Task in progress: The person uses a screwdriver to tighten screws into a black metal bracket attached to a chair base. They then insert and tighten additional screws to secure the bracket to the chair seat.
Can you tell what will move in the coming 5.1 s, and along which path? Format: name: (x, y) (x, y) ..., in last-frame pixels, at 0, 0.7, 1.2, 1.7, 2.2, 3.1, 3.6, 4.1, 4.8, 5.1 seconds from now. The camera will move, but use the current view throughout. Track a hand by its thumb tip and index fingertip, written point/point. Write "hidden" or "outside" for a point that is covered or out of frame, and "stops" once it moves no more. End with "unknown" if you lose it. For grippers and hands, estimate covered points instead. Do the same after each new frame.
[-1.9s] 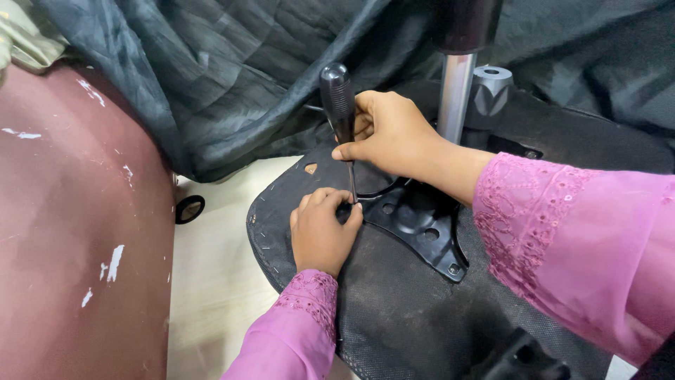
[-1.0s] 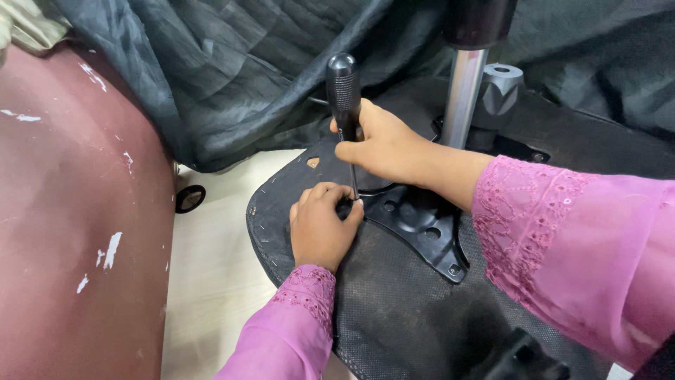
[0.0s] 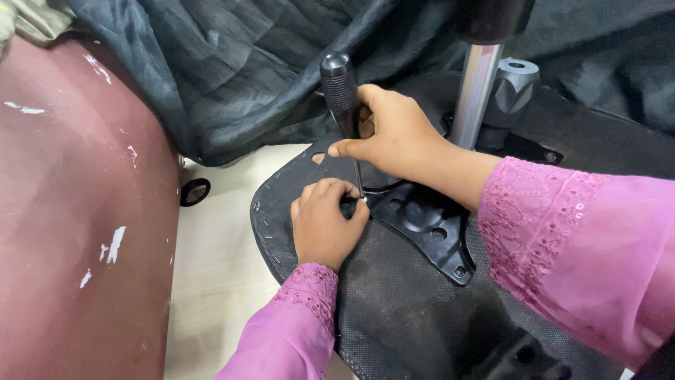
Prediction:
black-handled screwdriver: (347, 118) (341, 118) (356, 114) (345, 118) (335, 123) (348, 119) (336, 121) (334, 123) (335, 128) (342, 124)
left hand: (362, 205)/(354, 198) (365, 199)/(353, 196) (365, 200)/(355, 200) (366, 200)/(359, 191) (368, 196)/(352, 204) (370, 199)/(356, 198) (363, 187)/(358, 185) (369, 190)/(348, 200) (365, 187)/(363, 185) (367, 191)/(359, 191)
right hand: (337, 153)/(354, 117) (339, 151)/(349, 116) (336, 144)/(353, 116) (339, 144)/(338, 120) (345, 148)/(339, 120) (337, 146)/(337, 120) (335, 146)/(333, 107) (333, 153)/(339, 116) (327, 161)/(341, 130) (330, 148)/(335, 125)

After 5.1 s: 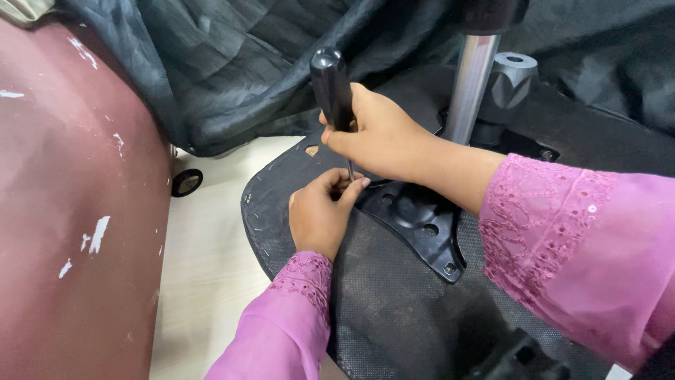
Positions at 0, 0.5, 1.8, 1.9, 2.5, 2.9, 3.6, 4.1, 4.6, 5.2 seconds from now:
black-handled screwdriver: (339, 113) (341, 109) (348, 110) (345, 106) (335, 106) (344, 101) (349, 108) (354, 111) (346, 110) (337, 119)
left hand: (363, 182)/(356, 182) (357, 176)/(358, 169) (362, 191)/(358, 185) (362, 191)/(357, 186) (359, 183)/(359, 178) (365, 184)/(352, 187) stops
right hand: (326, 137)/(331, 114) (347, 143)/(348, 100) (332, 142)/(355, 99) (340, 140)/(359, 88) (337, 139)/(341, 101) (334, 142)/(343, 19) (345, 56)/(337, 35) (342, 62)/(345, 32) (337, 66)/(337, 37) (320, 85)/(319, 57)

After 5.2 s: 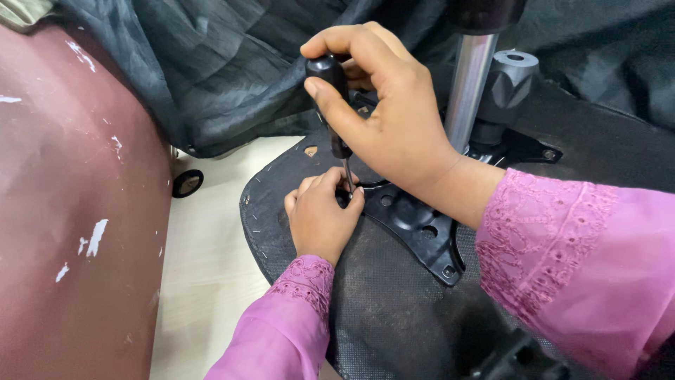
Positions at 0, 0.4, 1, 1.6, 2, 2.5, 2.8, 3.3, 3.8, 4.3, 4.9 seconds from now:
black-handled screwdriver: (334, 120) (338, 129) (339, 123) (334, 120) (333, 121) (341, 122) (338, 122) (341, 118) (342, 112) (337, 113) (408, 79)
right hand: (316, 85)/(315, 57) (303, 103)/(313, 73) (308, 89)/(314, 58) (301, 99)/(308, 62) (337, 86)/(317, 57) (322, 87)/(326, 58) (329, 86)/(314, 58) (324, 86)/(321, 58) (338, 85)/(330, 38) (330, 81)/(318, 40) (386, 89)/(423, 16)

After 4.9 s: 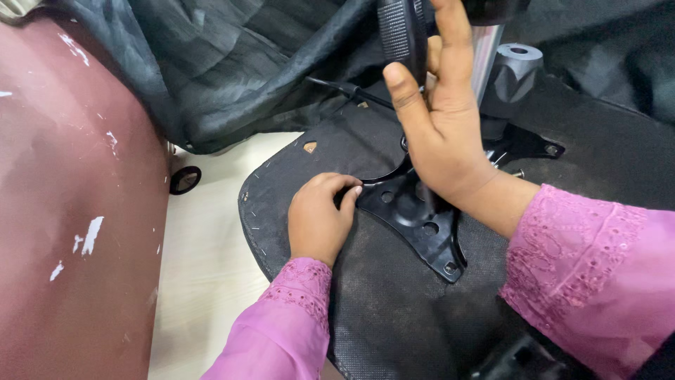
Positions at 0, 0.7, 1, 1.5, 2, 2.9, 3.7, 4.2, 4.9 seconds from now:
left hand: (359, 187)/(355, 184) (353, 188)/(344, 187) (356, 191)/(342, 194) (354, 196)/(347, 195) (355, 192)/(342, 196) (356, 197)/(342, 192) (344, 195)/(339, 184) (342, 190)/(345, 183) (351, 191)/(343, 191)
right hand: (386, 82)/(425, 6) (379, 213)/(355, 177) stops

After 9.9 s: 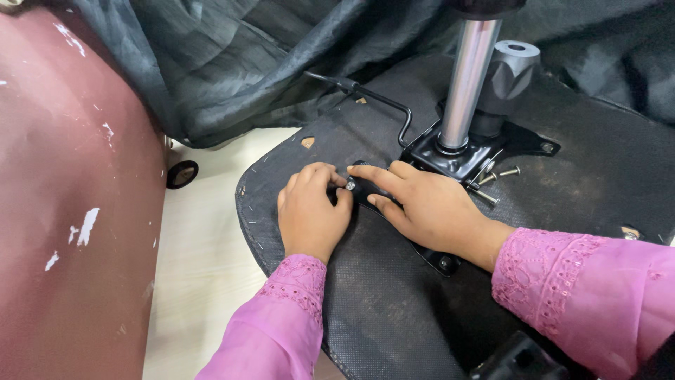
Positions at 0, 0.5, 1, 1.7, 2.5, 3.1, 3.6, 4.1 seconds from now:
right hand: (372, 204)/(354, 168) (372, 204)/(354, 168) (373, 204)/(355, 167) (373, 204)/(355, 167) (374, 203)/(354, 167) (373, 205)/(354, 167) (361, 206)/(347, 184) (364, 200)/(347, 176)

